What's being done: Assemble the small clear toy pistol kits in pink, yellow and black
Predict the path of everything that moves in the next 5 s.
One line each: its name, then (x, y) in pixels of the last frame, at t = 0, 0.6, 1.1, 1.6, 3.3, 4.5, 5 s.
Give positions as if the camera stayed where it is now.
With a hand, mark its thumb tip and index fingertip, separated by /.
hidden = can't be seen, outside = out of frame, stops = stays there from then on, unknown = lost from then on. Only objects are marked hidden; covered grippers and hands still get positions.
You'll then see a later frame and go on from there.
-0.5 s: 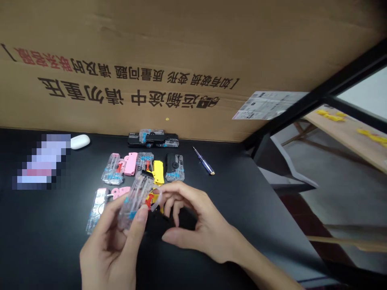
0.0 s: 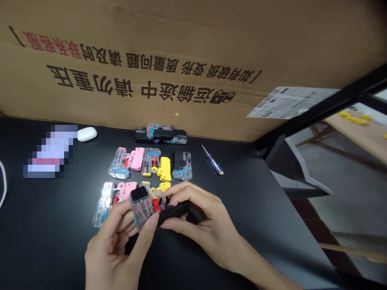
clear toy pistol body with red trigger: (146, 209) (150, 211) (147, 209) (148, 209) hidden (156, 212) (163, 217)
black toy pistol grip: (177, 211) (183, 213) (181, 222) (182, 221) (207, 195) hidden hidden
right hand: (160, 228)/(168, 214) (165, 233)/(173, 219) (165, 246)/(172, 223) (166, 243)/(172, 219) (196, 173)/(205, 189) (193, 213)/(180, 195) (173, 254)/(170, 214)

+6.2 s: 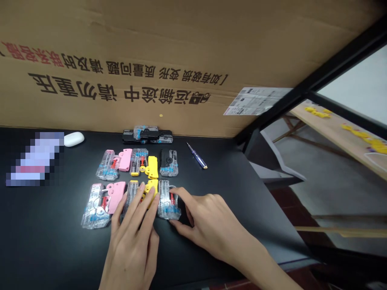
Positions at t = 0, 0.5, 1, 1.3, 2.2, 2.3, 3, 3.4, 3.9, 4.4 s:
black toy pistol grip: hidden hidden hidden hidden (188, 183) (189, 184) (174, 214) (178, 239) (182, 246) (190, 188)
left hand: (145, 225)/(161, 198) (142, 227)/(158, 201) (142, 227)/(157, 204) (141, 227)/(157, 205) (169, 229)/(177, 207) (172, 230)/(178, 207) (151, 220)/(156, 204) (152, 231)/(161, 220) (148, 225)/(168, 222) (161, 226)/(171, 211)
right hand: (177, 217)/(173, 196) (181, 214)/(177, 195) (179, 215)/(173, 194) (179, 215)/(173, 185) (183, 186)/(184, 166) (183, 188)/(183, 168) (166, 225)/(172, 208) (196, 244)/(167, 202) outside/(165, 217) (190, 200)/(187, 177)

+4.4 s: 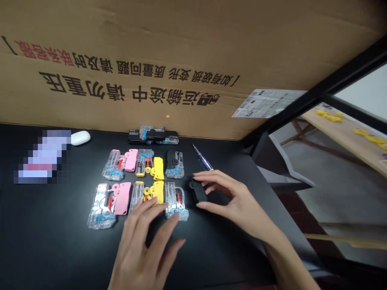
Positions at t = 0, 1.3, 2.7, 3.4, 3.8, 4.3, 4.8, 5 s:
black toy pistol grip: (197, 192) (189, 194) (188, 197) (188, 197) hidden hidden hidden hidden
folded black and clear toy pistol: (174, 164) (174, 164) (175, 164) (179, 159) (145, 206) (133, 212) stops
left hand: (167, 230)/(178, 215) (173, 231)/(183, 212) (164, 229)/(183, 209) (157, 236)/(181, 216) (118, 227)/(119, 203) (128, 226)/(121, 208) (131, 228)/(122, 213) (133, 227)/(127, 210)
right hand: (197, 204)/(194, 180) (187, 206)/(185, 184) (169, 175)/(168, 151) (173, 171)/(172, 145) (144, 229)/(140, 178) (141, 227)/(136, 216) (139, 226)/(136, 218) (137, 227)/(142, 217)

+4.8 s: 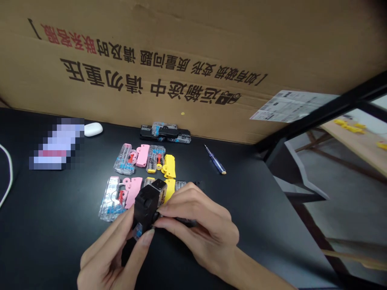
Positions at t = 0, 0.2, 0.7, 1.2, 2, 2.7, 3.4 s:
folded black and clear toy pistol: (149, 207) (151, 207) (153, 209) (154, 206) (150, 203) (155, 204) (161, 199)
left hand: (143, 224)/(137, 209) (146, 223)/(141, 206) (146, 224)/(142, 208) (149, 220)/(144, 206) (149, 216)/(143, 200) (154, 220)/(148, 202) (158, 217)/(155, 198)
right hand: (155, 224)/(155, 215) (153, 225)/(160, 214) (153, 222)/(163, 216) (154, 216)/(165, 212) (164, 210)/(160, 205) (165, 211)/(166, 209) (174, 203)/(169, 205)

